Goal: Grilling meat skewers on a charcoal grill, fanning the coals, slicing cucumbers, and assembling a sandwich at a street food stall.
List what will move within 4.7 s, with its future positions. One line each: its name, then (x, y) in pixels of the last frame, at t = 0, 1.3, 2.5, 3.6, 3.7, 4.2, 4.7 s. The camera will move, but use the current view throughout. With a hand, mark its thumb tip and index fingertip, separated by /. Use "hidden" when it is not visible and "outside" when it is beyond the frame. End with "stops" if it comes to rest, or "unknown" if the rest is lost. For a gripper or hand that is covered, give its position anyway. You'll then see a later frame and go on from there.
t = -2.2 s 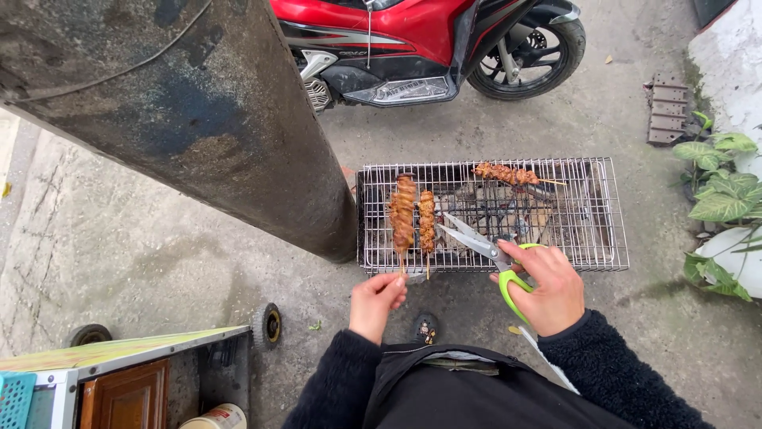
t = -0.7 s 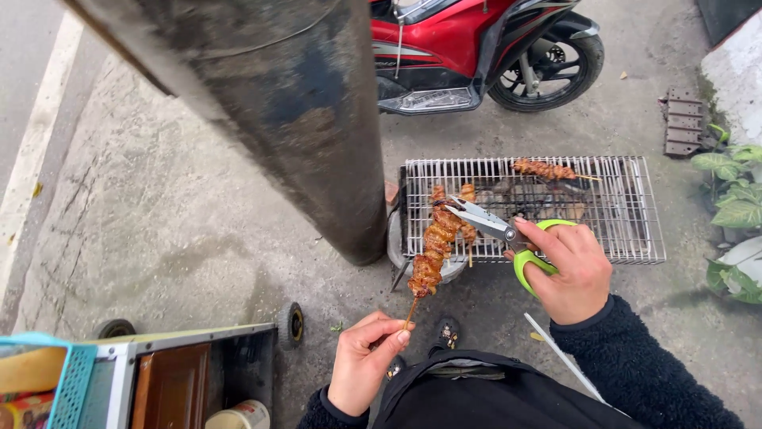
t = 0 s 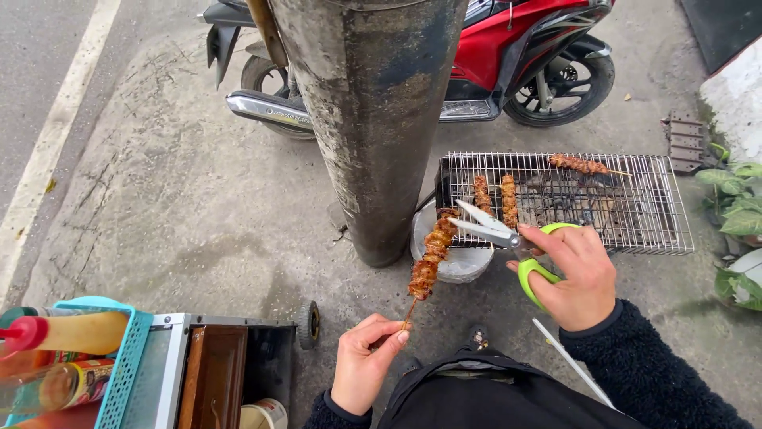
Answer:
green-handled scissors: (514, 240) (570, 216) (559, 250) (628, 248) (635, 245) (663, 236) (698, 236)
grilled meat skewer: (433, 253) (487, 228) (502, 193) stops
left hand: (407, 334)/(412, 329) (441, 293)/(444, 290) (493, 269)/(497, 265) (499, 252)/(490, 250) (499, 258)/(490, 258) (509, 253)/(503, 253) (586, 258)/(583, 259)
right hand: (524, 257)/(525, 230) (590, 225)/(576, 203) (565, 266)/(567, 239) (621, 270)/(631, 243) (629, 266)/(638, 238) (655, 254)/(661, 229) (684, 245)/(690, 230)

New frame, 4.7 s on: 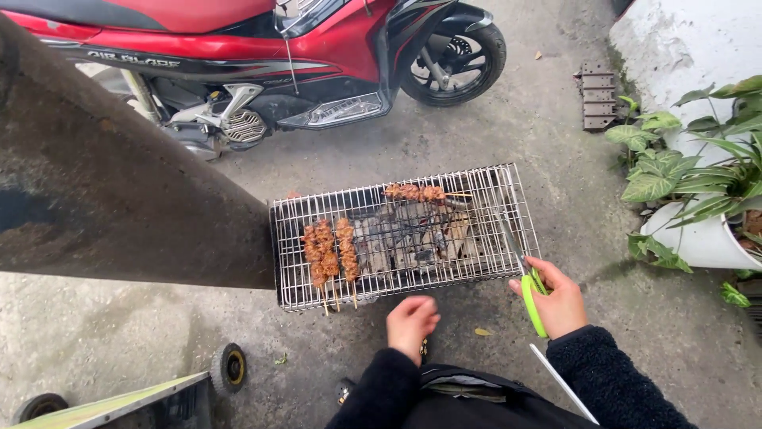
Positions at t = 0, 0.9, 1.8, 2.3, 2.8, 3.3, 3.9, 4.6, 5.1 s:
green-handled scissors: (525, 272) (551, 295) (467, 278) (432, 280) (381, 326) (366, 324) (361, 312) (375, 282) (372, 297)
grilled meat skewer: (416, 192) (377, 231) (386, 236) (378, 248) (338, 270) (317, 265) (320, 255) (323, 268) (324, 277)
left hand: (431, 301)/(431, 300) (374, 269)/(375, 269) (391, 292)/(388, 287) (360, 332)/(358, 321) (306, 370)/(305, 357) (292, 365)/(290, 349) (297, 355)/(294, 339) (292, 372)/(293, 361) (288, 382)/(287, 372)
right hand: (510, 286)/(521, 262) (537, 302)/(550, 281) (469, 300)/(464, 269) (451, 292)/(434, 277) (406, 339)/(379, 322) (374, 347)/(358, 322) (377, 329)/(361, 305) (390, 298)/(377, 274) (375, 326)/(371, 284)

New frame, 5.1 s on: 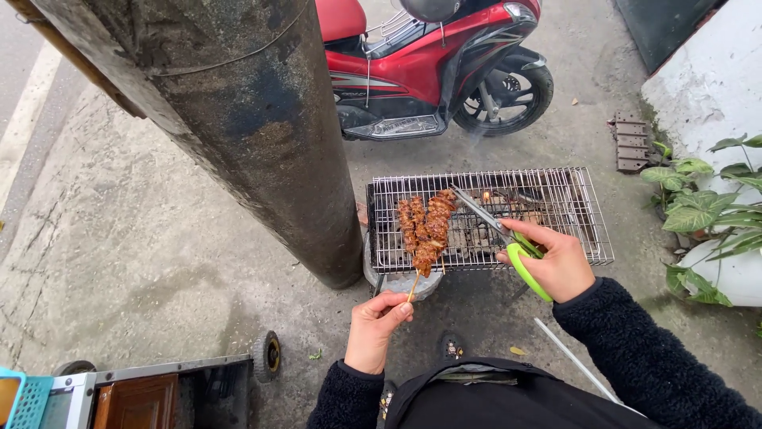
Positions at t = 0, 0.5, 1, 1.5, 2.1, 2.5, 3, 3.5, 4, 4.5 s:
green-handled scissors: (502, 232) (496, 239) (495, 249) (479, 238) (469, 245) (475, 269) (464, 271) (462, 288) (460, 296) (462, 295)
grilled meat skewer: (435, 231) (429, 234) (412, 233) (418, 238) (413, 243) (396, 241) (404, 240) (397, 233) (401, 234) (408, 234)
left hand: (410, 308)/(410, 300) (407, 309)/(408, 301) (397, 306)/(404, 299) (403, 314)/(410, 306) (397, 320)/(404, 312) (383, 318)/(391, 309) (391, 319)/(400, 312) (387, 311)/(394, 302) (393, 311)/(400, 303) (400, 312)/(406, 302)
right hand: (502, 258)/(502, 222) (495, 266)/(495, 228) (491, 275)/(493, 239) (486, 255)/(480, 227) (472, 264)/(471, 235) (476, 289)/(475, 257) (473, 284)/(467, 261) (465, 312)/(459, 280) (463, 316)/(447, 296) (472, 311)/(450, 306)

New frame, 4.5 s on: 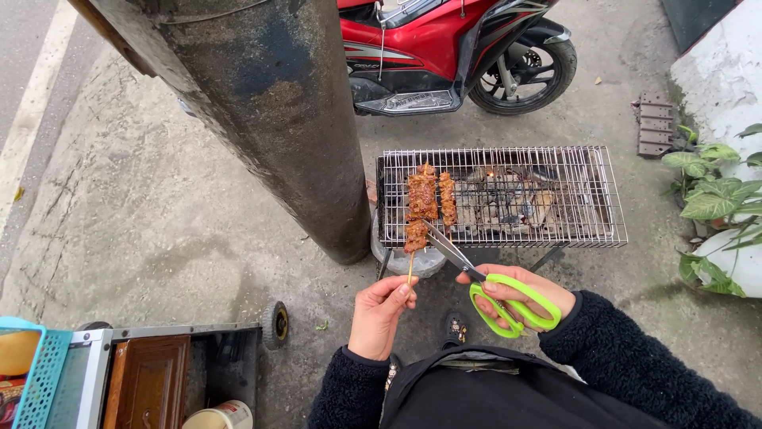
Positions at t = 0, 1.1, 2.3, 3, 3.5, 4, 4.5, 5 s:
green-handled scissors: (472, 273) (490, 259) (505, 247) (477, 253) (495, 250) (448, 255) (457, 235) (461, 228)
left hand: (408, 287)/(415, 278) (416, 281)/(423, 274) (430, 252)/(428, 250) (428, 254)/(428, 251) (429, 260)/(426, 259) (383, 314)/(392, 342) (367, 335)/(374, 355) (383, 303)/(389, 321)
right hand: (482, 288)/(459, 283) (492, 281)/(486, 251) (498, 267)/(500, 247) (473, 273)/(474, 254) (488, 267)/(494, 251) (441, 274)/(451, 253) (450, 246)/(467, 237) (451, 244)/(465, 233)

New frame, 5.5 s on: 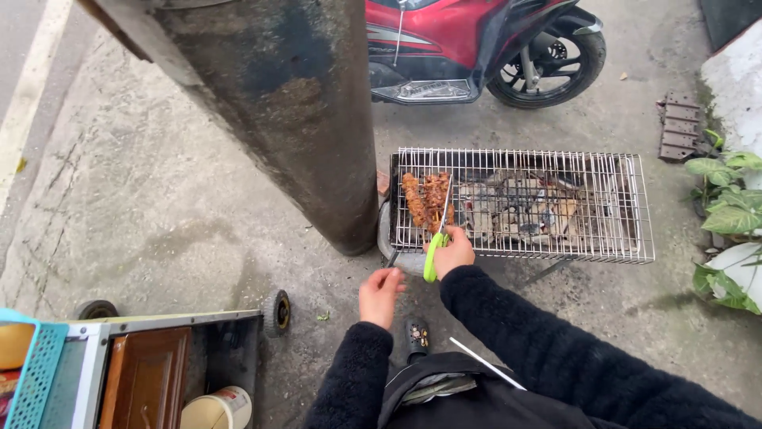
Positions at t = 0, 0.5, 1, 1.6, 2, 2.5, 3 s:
green-handled scissors: (439, 234) (441, 255) (336, 356) outside outside outside outside
round printed hand fan: (488, 365) (488, 365) outside outside outside outside outside
left hand: (395, 272)/(398, 273) (316, 385)/(321, 382) outside outside outside outside outside
right hand: (421, 248)/(439, 233) (426, 264)/(442, 254) (319, 354)/(327, 358) outside outside outside outside

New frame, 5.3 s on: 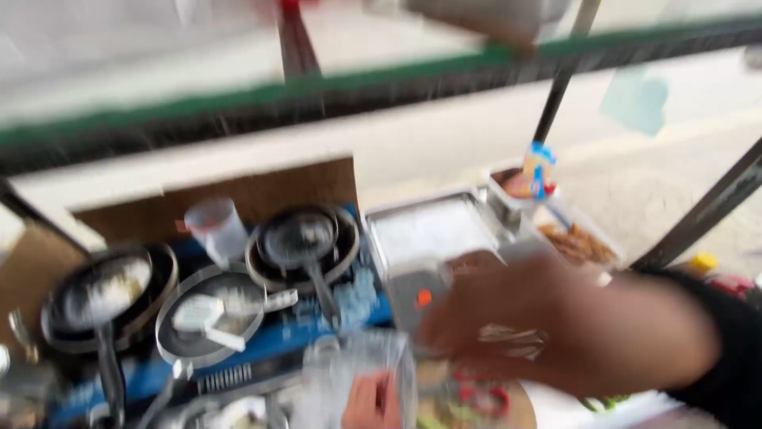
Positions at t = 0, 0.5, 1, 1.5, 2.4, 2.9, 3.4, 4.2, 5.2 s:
metal tongs: (510, 360) (510, 360) (510, 360) (510, 360) (510, 360) (510, 360) (510, 360) (557, 311) (518, 312)
large knife with wooden handle: outside outside outside outside outside outside outside outside (445, 418)
peeled cucumber: outside outside outside (453, 426) outside outside outside (479, 428) (455, 407)
left hand: (395, 377)/(398, 378) outside outside outside outside/(423, 423) (518, 421)/(474, 355) (386, 402)/(366, 354) outside/(431, 418) outside/(450, 422)
right hand: (456, 322)/(432, 311) (498, 363)/(448, 369) outside/(464, 426) outside/(452, 412) outside/(417, 417) outside outside (569, 357)/(574, 358) outside/(459, 416)

